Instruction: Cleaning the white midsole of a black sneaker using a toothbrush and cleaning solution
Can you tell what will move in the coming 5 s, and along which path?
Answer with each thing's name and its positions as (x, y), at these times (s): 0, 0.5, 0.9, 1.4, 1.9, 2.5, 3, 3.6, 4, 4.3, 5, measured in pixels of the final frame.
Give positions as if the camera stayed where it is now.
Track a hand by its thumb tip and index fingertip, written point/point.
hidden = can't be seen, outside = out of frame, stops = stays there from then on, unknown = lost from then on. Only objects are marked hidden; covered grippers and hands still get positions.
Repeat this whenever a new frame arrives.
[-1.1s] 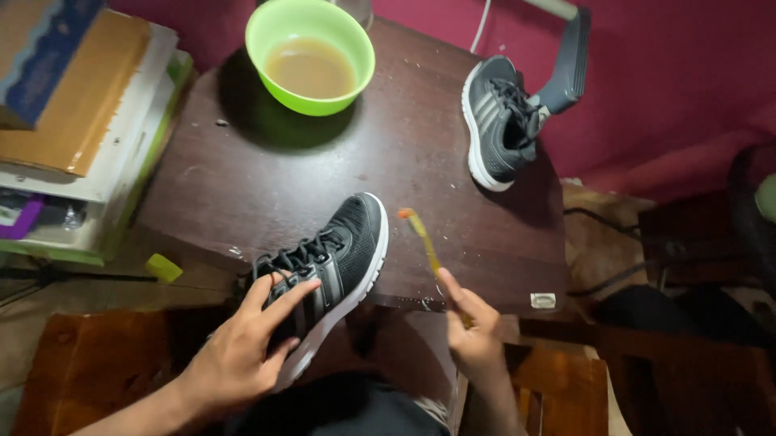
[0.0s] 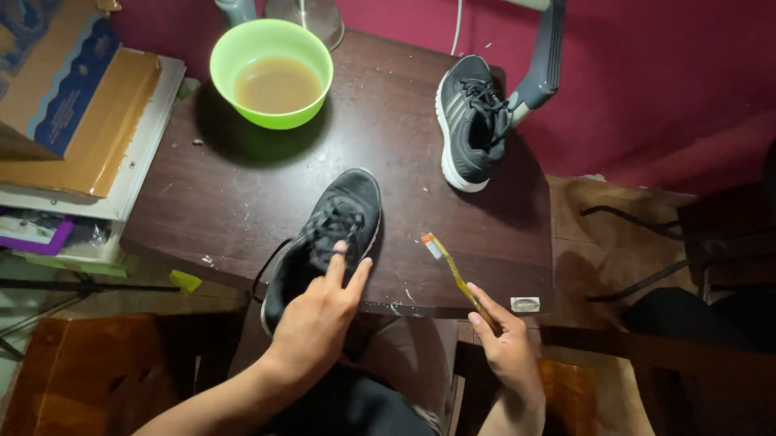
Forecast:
black sneaker with white midsole: (325, 246) (332, 246) (338, 239) (342, 274) (337, 278) (337, 280) (336, 281) (335, 284) (334, 302) (316, 335) (307, 317)
yellow toothbrush with orange tip: (460, 280) (455, 258) (419, 219) (409, 261) (417, 265) (391, 270) (412, 246) (367, 269) (372, 285) (402, 282) (406, 268)
left hand: (327, 305)/(365, 259) (316, 284)/(309, 215) (307, 292)/(328, 260) (363, 323)/(371, 325) (358, 322)/(365, 325) (365, 326)/(365, 331) (363, 329)/(365, 331) (359, 340)/(364, 334) (305, 345)/(304, 324) (281, 341)/(294, 332) (278, 268)/(285, 261)
right hand: (471, 315)/(471, 285) (469, 295)/(466, 266) (444, 261)/(433, 224) (452, 303)/(420, 260) (470, 316)/(429, 271) (434, 309)/(397, 271) (457, 304)/(428, 252) (427, 298)/(376, 272) (431, 311)/(380, 282) (437, 303)/(412, 284) (419, 276)/(400, 245)

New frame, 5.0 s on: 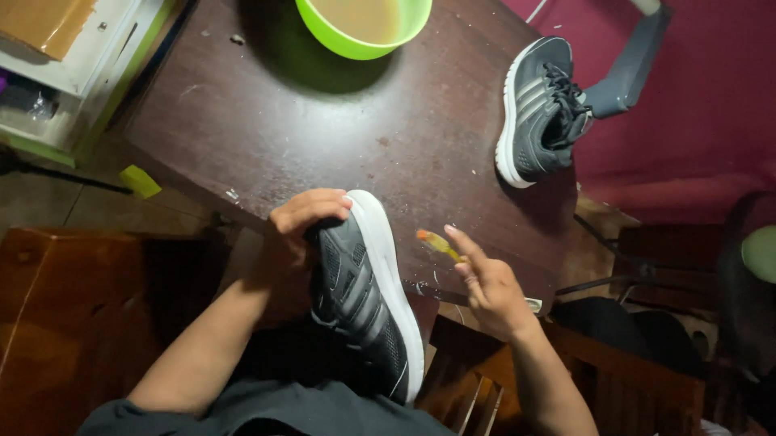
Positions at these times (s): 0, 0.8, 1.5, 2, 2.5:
yellow toothbrush with orange tip: (453, 254) (415, 278) (419, 281) (400, 285) (378, 228)
left hand: (339, 232)/(345, 224) (324, 234)/(353, 218) (336, 238)/(351, 218) (352, 250)/(348, 218) (337, 270)/(349, 222)
right hand: (465, 266)/(453, 229) (449, 304)/(409, 259) (444, 310)/(415, 265) (435, 325)/(394, 262) (389, 252)/(372, 202)

